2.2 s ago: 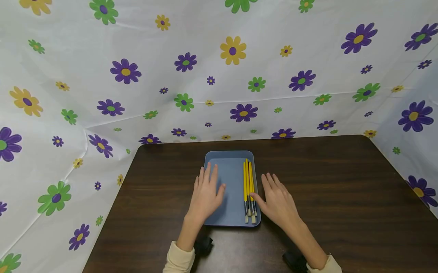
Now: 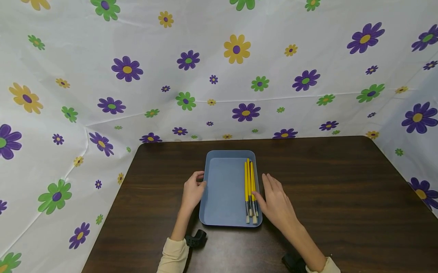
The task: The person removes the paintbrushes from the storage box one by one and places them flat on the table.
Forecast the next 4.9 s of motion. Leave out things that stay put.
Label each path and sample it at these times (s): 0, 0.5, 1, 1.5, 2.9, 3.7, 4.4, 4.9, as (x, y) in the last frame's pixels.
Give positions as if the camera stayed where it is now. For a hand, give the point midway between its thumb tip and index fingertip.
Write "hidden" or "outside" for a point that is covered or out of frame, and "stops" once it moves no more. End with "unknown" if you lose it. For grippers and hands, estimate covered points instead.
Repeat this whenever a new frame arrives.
yellow flat paintbrush: (246, 192) (246, 192) (246, 192) (246, 191) (243, 192) (238, 192) stops
right hand: (261, 186) (256, 189) (249, 193) (246, 192) (244, 194) stops

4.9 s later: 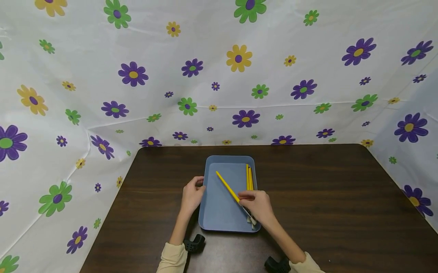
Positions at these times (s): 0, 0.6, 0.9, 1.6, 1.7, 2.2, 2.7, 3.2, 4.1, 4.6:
yellow flat paintbrush: (235, 197) (246, 190) (254, 187) (265, 181) (266, 181) (271, 178) (276, 177) (284, 177) (288, 185) (289, 189)
right hand: (242, 200) (253, 194) (260, 191) (272, 185) (273, 184) (277, 182) (282, 180) (290, 180) (295, 190) (296, 194)

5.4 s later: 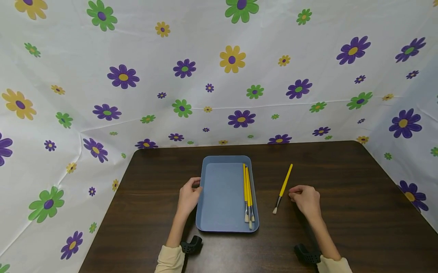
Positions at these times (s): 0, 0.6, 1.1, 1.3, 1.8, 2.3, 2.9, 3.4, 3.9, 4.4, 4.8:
right hand: (294, 195) (293, 191) (290, 190) (288, 188) (281, 185) (276, 186) (264, 190) (253, 195) (248, 198) (245, 200) (242, 202)

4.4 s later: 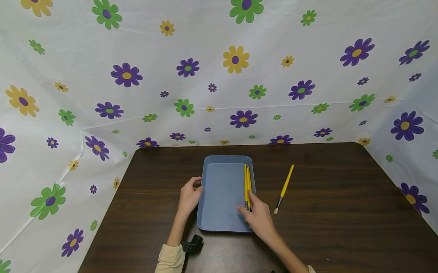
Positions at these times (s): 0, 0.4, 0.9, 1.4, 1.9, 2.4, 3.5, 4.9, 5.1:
yellow flat paintbrush: (249, 197) (244, 198) (242, 196) (240, 195) (239, 194) (238, 195) (232, 196) (227, 201) (226, 202)
yellow flat paintbrush: (246, 193) (241, 192) (240, 192) (237, 191) (237, 190) (234, 193) (206, 198) stops
right hand: (247, 200) (244, 202) (242, 201) (242, 200) (241, 201) (242, 199) (238, 200) (232, 206) (232, 206)

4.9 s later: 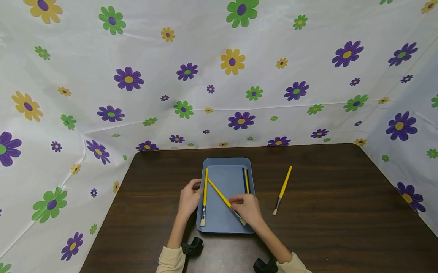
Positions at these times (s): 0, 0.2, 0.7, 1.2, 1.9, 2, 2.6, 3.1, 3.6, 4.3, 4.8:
yellow flat paintbrush: (227, 202) (226, 203) (228, 197) (237, 186) (253, 177) (255, 176) (267, 173) (277, 170) (286, 171) (295, 180) (297, 183)
right hand: (232, 207) (232, 207) (235, 201) (245, 190) (261, 181) (263, 180) (273, 175) (285, 174) (293, 176) (301, 185) (302, 188)

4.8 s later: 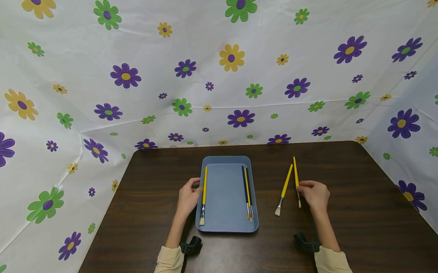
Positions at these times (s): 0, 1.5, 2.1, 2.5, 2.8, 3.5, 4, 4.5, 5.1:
right hand: (302, 187) (300, 186) (297, 181) (292, 177) (287, 175) (260, 181) (249, 188) (244, 192) (244, 192)

